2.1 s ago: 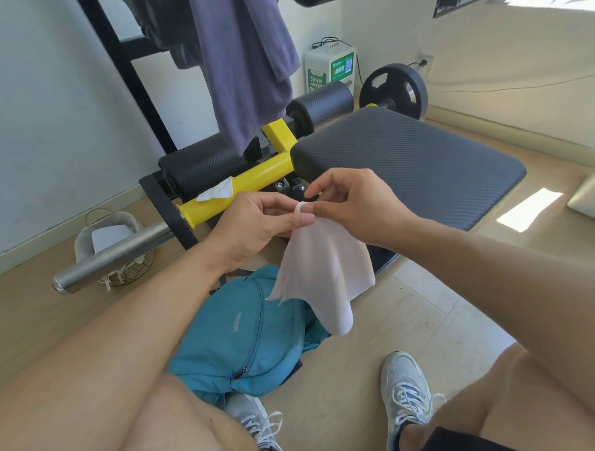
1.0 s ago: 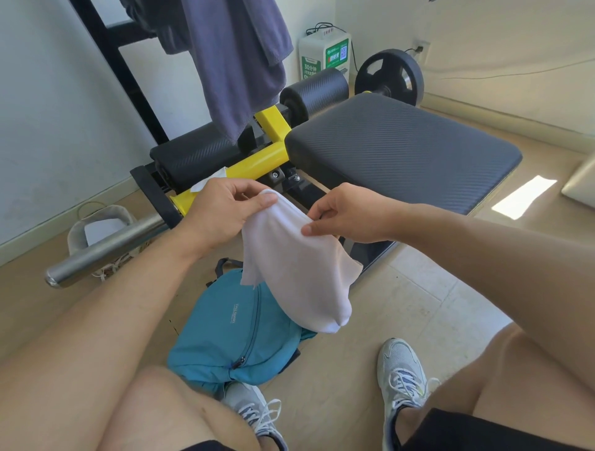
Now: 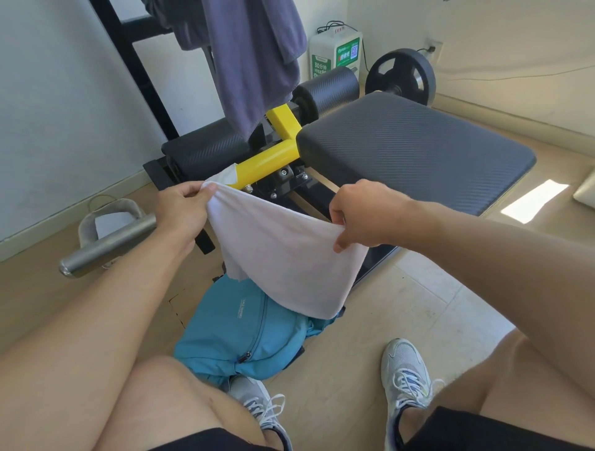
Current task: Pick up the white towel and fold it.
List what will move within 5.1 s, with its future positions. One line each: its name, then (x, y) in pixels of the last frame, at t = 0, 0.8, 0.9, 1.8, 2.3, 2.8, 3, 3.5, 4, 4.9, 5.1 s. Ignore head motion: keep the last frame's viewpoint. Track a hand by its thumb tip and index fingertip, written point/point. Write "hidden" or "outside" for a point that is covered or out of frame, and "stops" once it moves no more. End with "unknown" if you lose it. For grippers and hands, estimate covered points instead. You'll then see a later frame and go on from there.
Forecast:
white towel: (286, 251) (311, 238) (312, 230) (301, 250) (313, 256) (315, 247) (309, 239) (301, 263) (259, 286) (307, 287) (303, 289)
left hand: (211, 184)/(212, 182) (240, 203)/(228, 204) (227, 196)/(215, 198) (291, 188)/(280, 192) (309, 206)/(294, 196) (288, 199)/(274, 198) (286, 197)/(272, 196) (287, 203)/(272, 204) (287, 237)/(261, 220) (268, 258)/(274, 236) (246, 261)/(260, 240)
right hand: (330, 249)/(339, 230) (356, 167)/(360, 166) (359, 159)/(363, 158) (303, 201)/(299, 205) (297, 194)/(313, 192) (321, 218)/(330, 204) (318, 214)/(325, 201) (313, 239)/(327, 227) (290, 314)/(275, 310) (309, 287)/(318, 261) (321, 288)/(324, 271)

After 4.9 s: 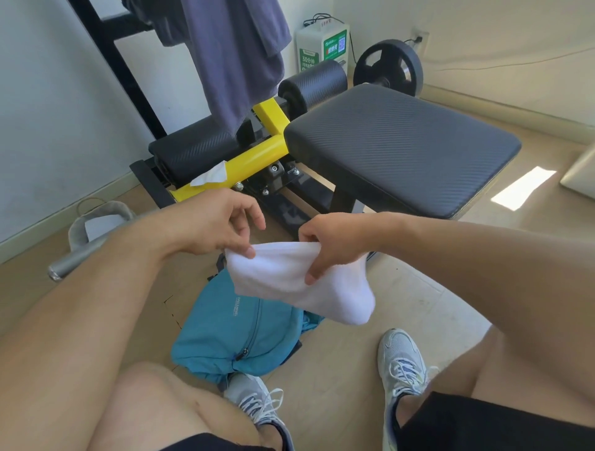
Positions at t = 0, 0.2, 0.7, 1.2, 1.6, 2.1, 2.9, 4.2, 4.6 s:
white towel: (299, 281) (296, 284) (269, 264) (266, 253) (275, 261) (265, 263) (260, 253) (276, 254) (277, 240)
left hand: (259, 254)/(263, 232) (237, 259)/(251, 236) (232, 222)/(236, 229) (245, 208)/(250, 210) (259, 211)/(264, 216) (244, 225)/(256, 224) (269, 212)/(265, 210) (273, 202)/(273, 191) (254, 178)/(250, 169)
right hand: (301, 281)/(310, 255) (313, 282)/(316, 264) (325, 267)/(318, 258) (297, 275)/(297, 246) (292, 260)/(289, 242) (300, 258)/(294, 242) (269, 243)/(282, 225) (293, 246)/(291, 234) (314, 241)/(306, 233)

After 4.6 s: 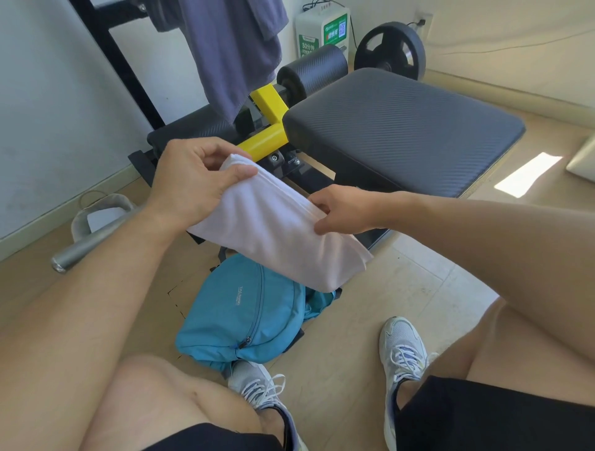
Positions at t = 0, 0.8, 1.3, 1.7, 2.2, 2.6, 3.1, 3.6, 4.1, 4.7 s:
white towel: (277, 228) (259, 235) (270, 237) (284, 238) (301, 227) (287, 227) (273, 245) (283, 238) (286, 221) (286, 206)
left hand: (252, 165)/(248, 156) (195, 183)/(189, 183) (232, 175)/(224, 201) (272, 169)/(263, 190) (282, 165)/(276, 187) (297, 180)/(271, 182) (283, 204)/(275, 198) (274, 221)/(266, 215) (258, 197)/(264, 190) (261, 211)/(272, 193)
right hand: (314, 229)/(306, 221) (297, 228)/(313, 225) (308, 209)/(313, 219) (294, 199)/(305, 202) (301, 186)/(304, 168) (299, 174)/(286, 155) (279, 213)/(282, 186) (296, 209)/(299, 203) (297, 209)/(290, 190) (306, 204)/(292, 178)

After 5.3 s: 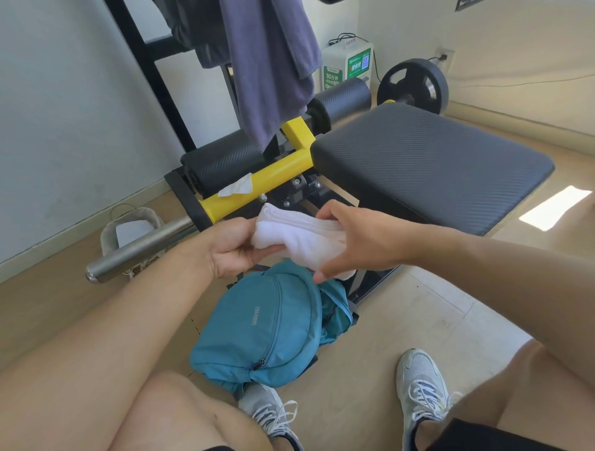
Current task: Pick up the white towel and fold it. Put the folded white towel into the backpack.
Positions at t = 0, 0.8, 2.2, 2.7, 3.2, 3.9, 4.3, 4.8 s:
white towel: (302, 239) (315, 256) (332, 306) (320, 293) (288, 297) (253, 314) (257, 313) (256, 318)
teal backpack: (267, 327) (267, 327) (258, 313) (261, 314) (262, 313) (260, 310) (264, 309) (265, 311)
left hand: (271, 232)/(287, 227) (301, 221)/(297, 222) (310, 325)/(303, 305) (274, 298)/(274, 285) (242, 296)/(242, 297) (237, 303)/(243, 297) (241, 299)/(244, 294) (227, 299)/(228, 290)
right hand: (313, 279)/(314, 226) (299, 258)/(297, 241) (327, 292)/(336, 289) (322, 284)/(333, 279) (294, 288)/(303, 283) (248, 312)/(261, 299) (255, 311)/(275, 313) (250, 320)/(265, 287)

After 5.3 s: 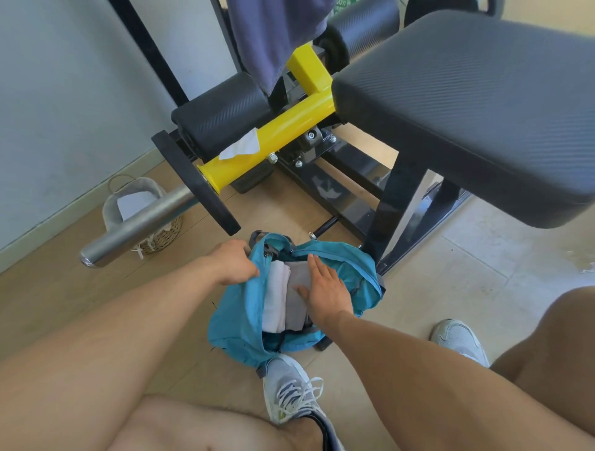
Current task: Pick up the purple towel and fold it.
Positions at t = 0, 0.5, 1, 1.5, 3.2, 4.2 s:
teal backpack: (288, 298) (323, 335) stops
purple towel: (274, 33) (274, 33) (274, 33) outside (368, 191) (379, 185)
left hand: (257, 272)/(251, 258) (298, 219)/(300, 212) (248, 51)/(252, 30) outside (423, 160)/(396, 159) (331, 152)/(351, 164)
right hand: (297, 281)/(313, 252) (342, 225)/(334, 189) outside outside (433, 83)/(426, 88) (464, 28)/(454, 42)

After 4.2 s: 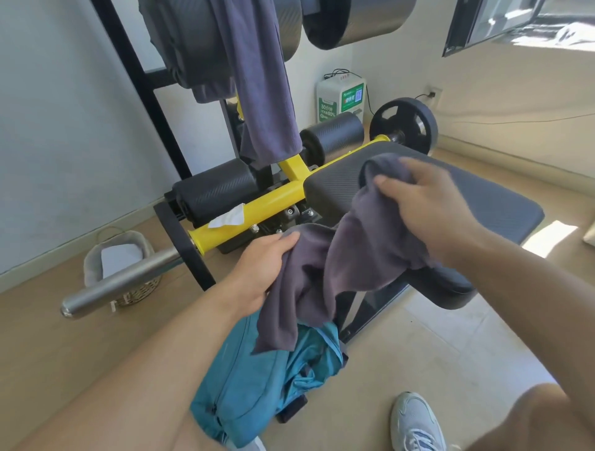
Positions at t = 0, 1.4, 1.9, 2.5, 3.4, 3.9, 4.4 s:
purple towel: (339, 260) (316, 287) (305, 285) (302, 294) (321, 308) (319, 307) (295, 298)
left hand: (295, 237)/(310, 247) (311, 259)/(312, 236) (300, 238)/(298, 228) (289, 229)/(293, 227) (296, 244)/(314, 245) (304, 245)/(314, 249) (258, 220)/(267, 232)
right hand: (377, 175)/(372, 181) (316, 227)/(332, 189) (318, 248)/(334, 243) (313, 245)/(316, 248) (309, 243)/(314, 242) (301, 245)/(314, 244) (304, 295)/(327, 277)

